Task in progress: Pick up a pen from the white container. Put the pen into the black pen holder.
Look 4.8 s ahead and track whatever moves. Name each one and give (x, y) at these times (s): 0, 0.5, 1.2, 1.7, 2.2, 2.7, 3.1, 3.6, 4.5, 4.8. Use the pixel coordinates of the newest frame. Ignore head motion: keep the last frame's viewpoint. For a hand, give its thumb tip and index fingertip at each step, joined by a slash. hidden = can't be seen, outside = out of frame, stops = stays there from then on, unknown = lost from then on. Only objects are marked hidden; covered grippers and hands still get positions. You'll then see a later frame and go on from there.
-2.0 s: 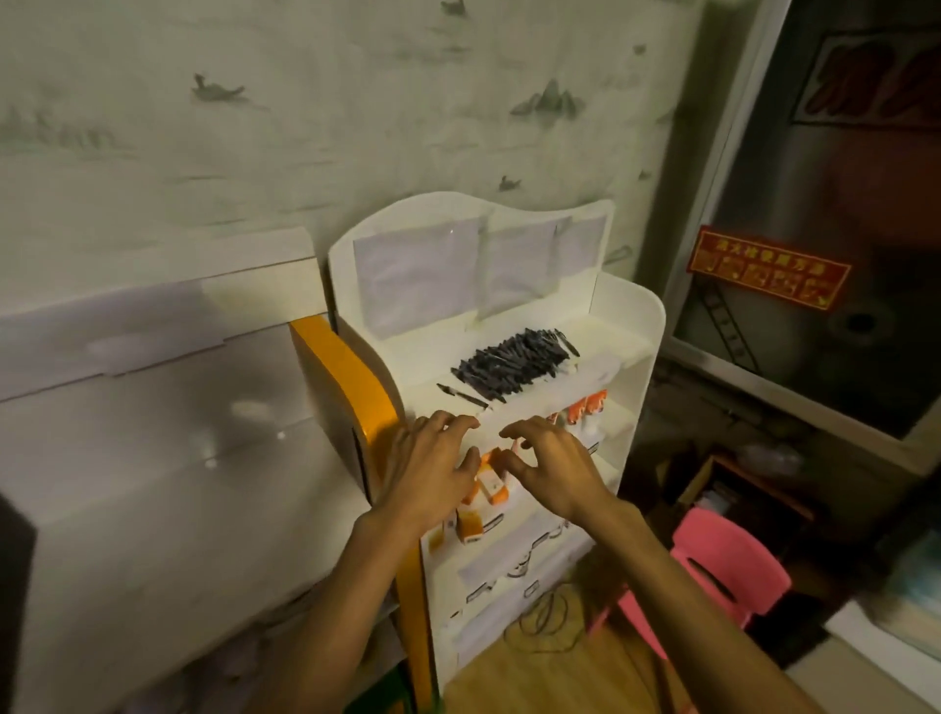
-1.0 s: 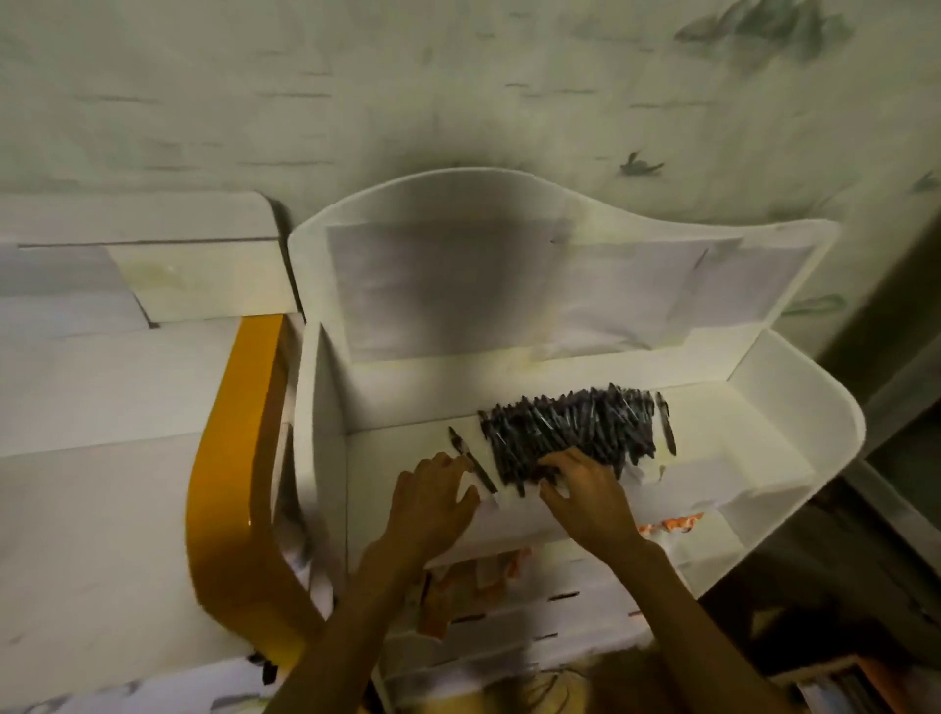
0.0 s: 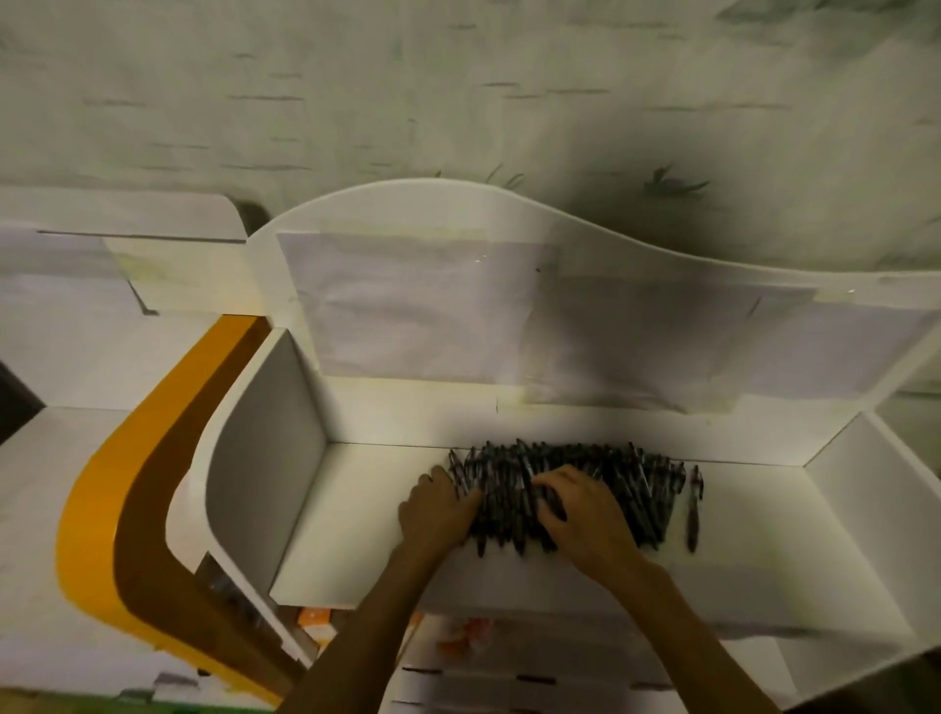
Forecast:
bunch of black pens: (462, 483) (465, 479) (456, 477) (435, 455) (406, 437) (390, 457) (383, 434) (288, 379) outside outside
left hand: (482, 484)/(442, 476) (491, 496)/(452, 479) (490, 510)/(433, 465) (431, 478)/(417, 467) (432, 432)/(429, 450) (410, 451)/(412, 462) (409, 423)/(405, 438) (305, 382)/(309, 382) outside outside
right hand: (539, 496)/(533, 478) (546, 497)/(537, 480) (547, 499)/(539, 481) (539, 493)/(531, 478) (528, 481)/(521, 464) (521, 480)/(513, 464) (507, 465)/(497, 454) (375, 400)/(367, 376) outside outside

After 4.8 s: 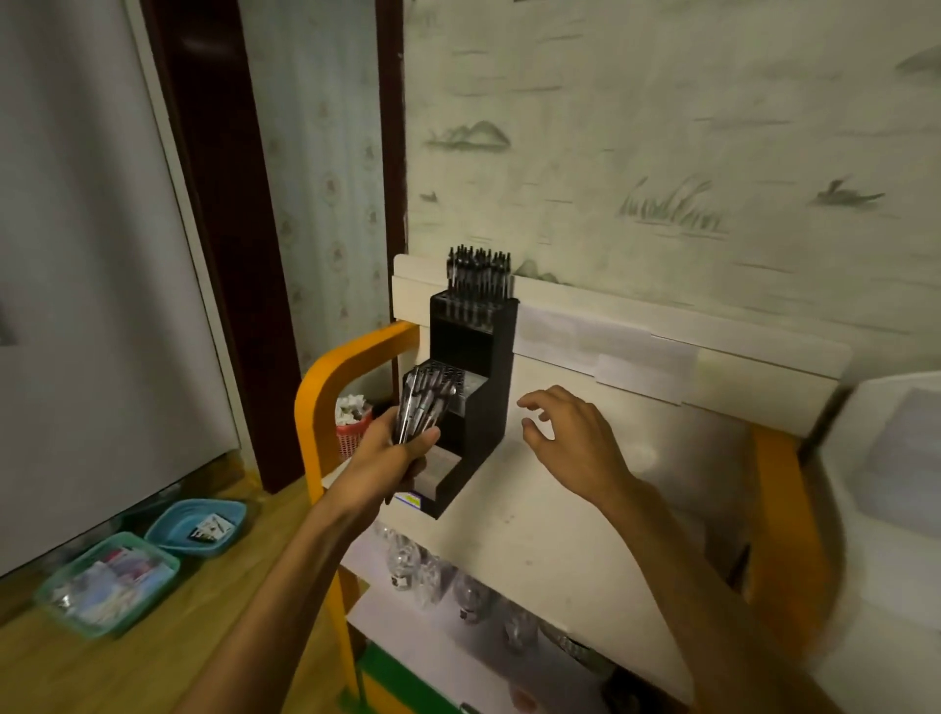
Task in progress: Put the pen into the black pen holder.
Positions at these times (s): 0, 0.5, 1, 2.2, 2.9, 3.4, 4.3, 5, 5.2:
bunch of black pens: (421, 408) (386, 318) (405, 292) (425, 274) (408, 271) (419, 270) stops
black click pen: hidden hidden hidden hidden hidden hidden (473, 259) (500, 267) (496, 278)
left hand: (435, 430)/(433, 419) (400, 326)/(404, 334) (419, 307)/(417, 305) (428, 278)/(433, 281) (411, 279)/(417, 296) (423, 279)/(428, 288) (432, 275)/(440, 290) (423, 278)/(425, 291) (424, 281)/(429, 289)
right hand: (522, 422)/(519, 404) (460, 342)/(459, 331) (458, 314)/(456, 305) (486, 253)/(486, 255) (487, 262)/(496, 259) (487, 277)/(492, 286) (477, 253)/(478, 255) (497, 264)/(508, 258) (494, 279)/(492, 279)

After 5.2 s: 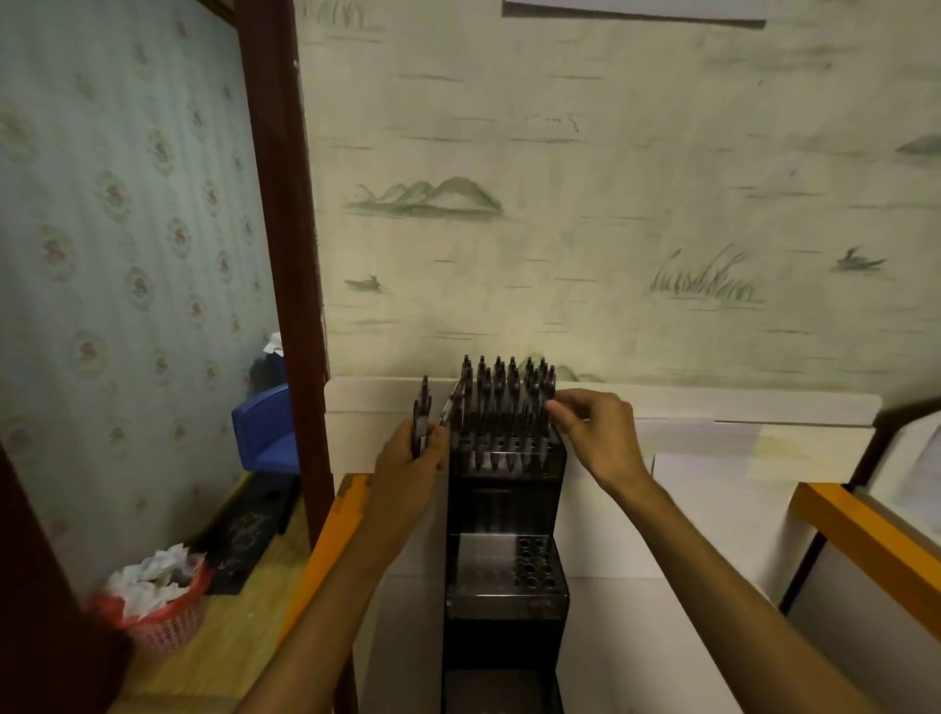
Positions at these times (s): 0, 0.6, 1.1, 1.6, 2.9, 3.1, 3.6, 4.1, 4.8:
bunch of black pens: (426, 418) (434, 420) (425, 415) (405, 415) (438, 421) (438, 420) hidden hidden hidden
black click pen: hidden (471, 406) (470, 406) (486, 375) hidden hidden hidden hidden hidden
black click pen: hidden hidden hidden hidden (465, 413) (465, 419) (503, 379) (492, 384) hidden
left hand: (438, 429)/(446, 437) (452, 433)/(458, 432) (449, 427)/(457, 433) (408, 434)/(416, 440) (445, 433)/(460, 455) (447, 431)/(463, 455) (419, 425)/(430, 440) (409, 420)/(425, 429) (418, 425)/(430, 430)
right hand: (547, 402)/(540, 402) (527, 399)/(524, 404) (480, 405)/(470, 406) (490, 369)/(491, 358) (476, 412)/(470, 401) (478, 415)/(469, 399) (502, 374)/(508, 356) (489, 383)/(498, 365) (480, 424)/(486, 415)

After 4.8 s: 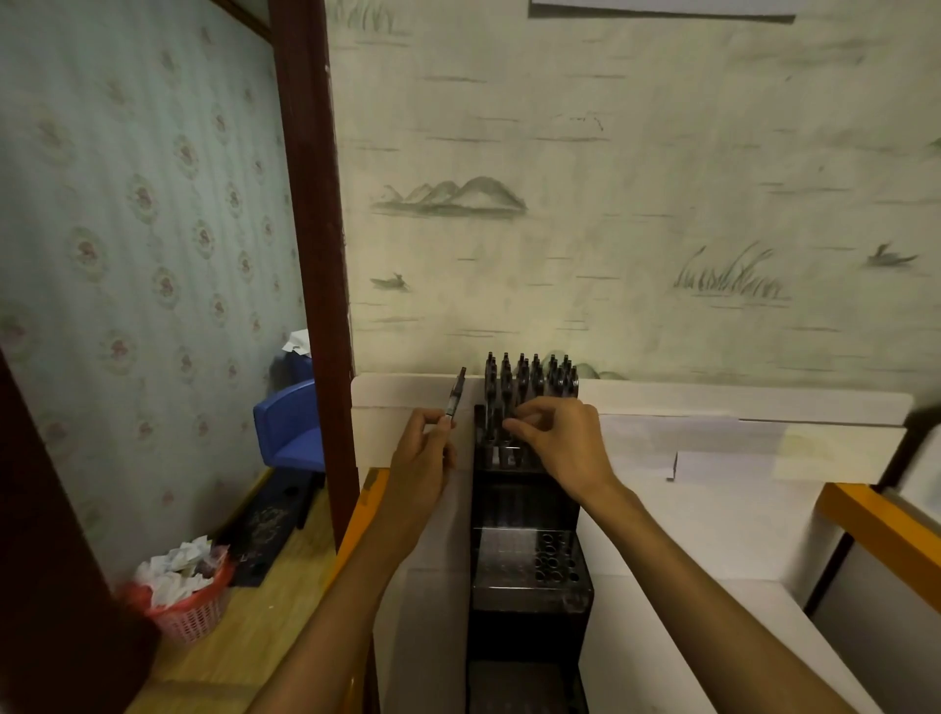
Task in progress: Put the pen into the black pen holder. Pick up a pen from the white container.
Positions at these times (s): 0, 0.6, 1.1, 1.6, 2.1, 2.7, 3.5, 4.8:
black click pen: (453, 405) (491, 420) (528, 375) (530, 382) hidden hidden hidden hidden
left hand: (444, 420)/(456, 425) (491, 437)/(480, 430) (462, 431)/(460, 432) (457, 445)/(461, 437) (463, 456)/(467, 445) (601, 506)/(610, 473) outside outside
right hand: (505, 420)/(510, 411) (502, 411)/(498, 404) (529, 367)/(532, 358) (529, 377)/(534, 364) (526, 412)/(532, 398) (632, 509)/(634, 488) outside outside

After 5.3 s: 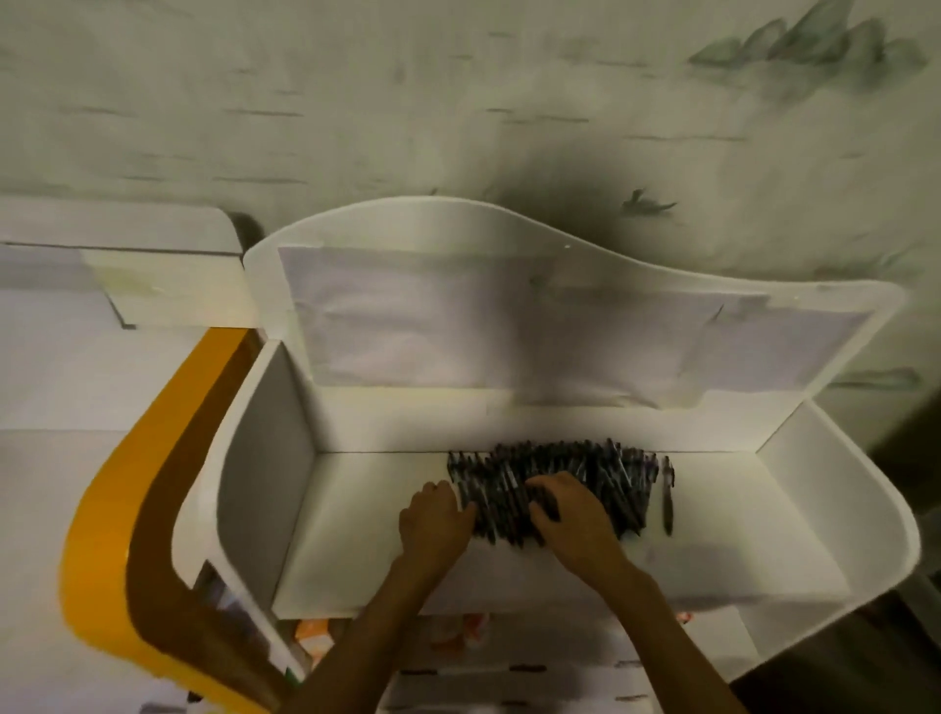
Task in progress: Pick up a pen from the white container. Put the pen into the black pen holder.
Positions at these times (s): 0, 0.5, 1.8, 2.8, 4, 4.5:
bunch of black pens: (462, 483) (467, 485) (450, 470) (425, 476) (181, 397) outside
left hand: (473, 497)/(453, 503) (500, 501)/(457, 483) (448, 502)/(436, 494) (450, 472)/(446, 487) (223, 403)/(198, 401) outside
right hand: (531, 500)/(526, 479) (534, 494)/(527, 474) (545, 500)/(537, 479) (538, 482)/(525, 466) (292, 400)/(270, 376) outside

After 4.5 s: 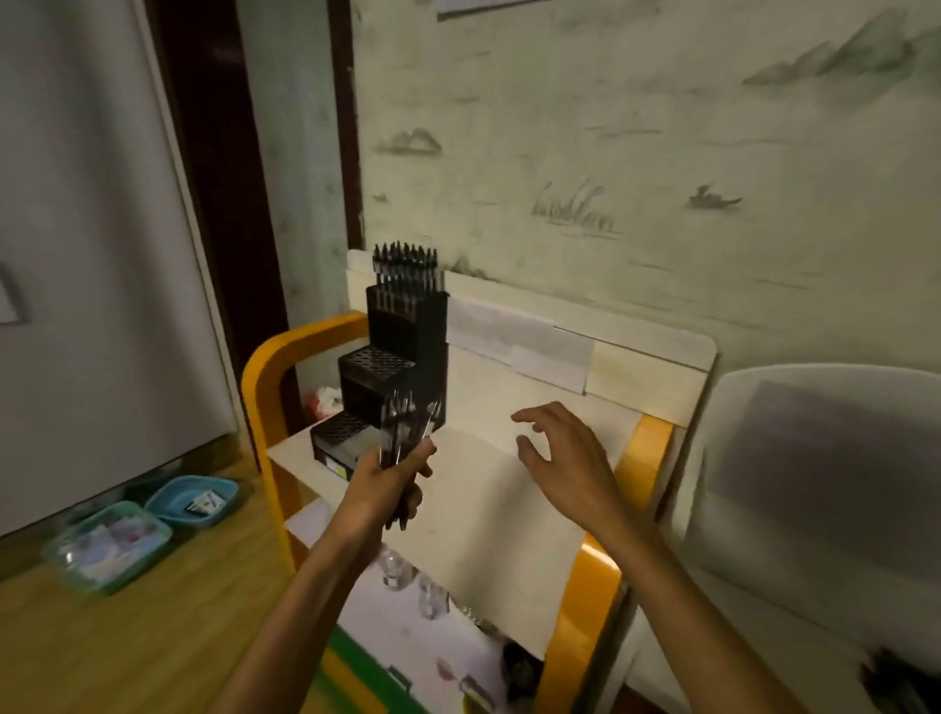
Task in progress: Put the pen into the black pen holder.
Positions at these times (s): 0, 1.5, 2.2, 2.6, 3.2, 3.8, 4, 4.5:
bunch of black pens: (404, 434) (297, 286) (351, 263) (354, 261) (343, 267) (348, 268) stops
black click pen: hidden hidden (366, 269) (367, 265) (396, 244) (396, 256) hidden hidden
left hand: (430, 439)/(430, 466) (306, 292)/(314, 309) (361, 275)/(364, 275) (362, 272)/(367, 273) (348, 273)/(350, 282) (352, 280)/(352, 284) (351, 281)/(353, 285) (354, 270)/(362, 282)
right hand: (522, 439)/(512, 419) (363, 300)/(362, 295) (366, 260)/(372, 270) (366, 255)/(368, 265) (394, 235)/(402, 238) (393, 249)/(403, 249) (394, 261)/(404, 264) (394, 271)/(401, 283)

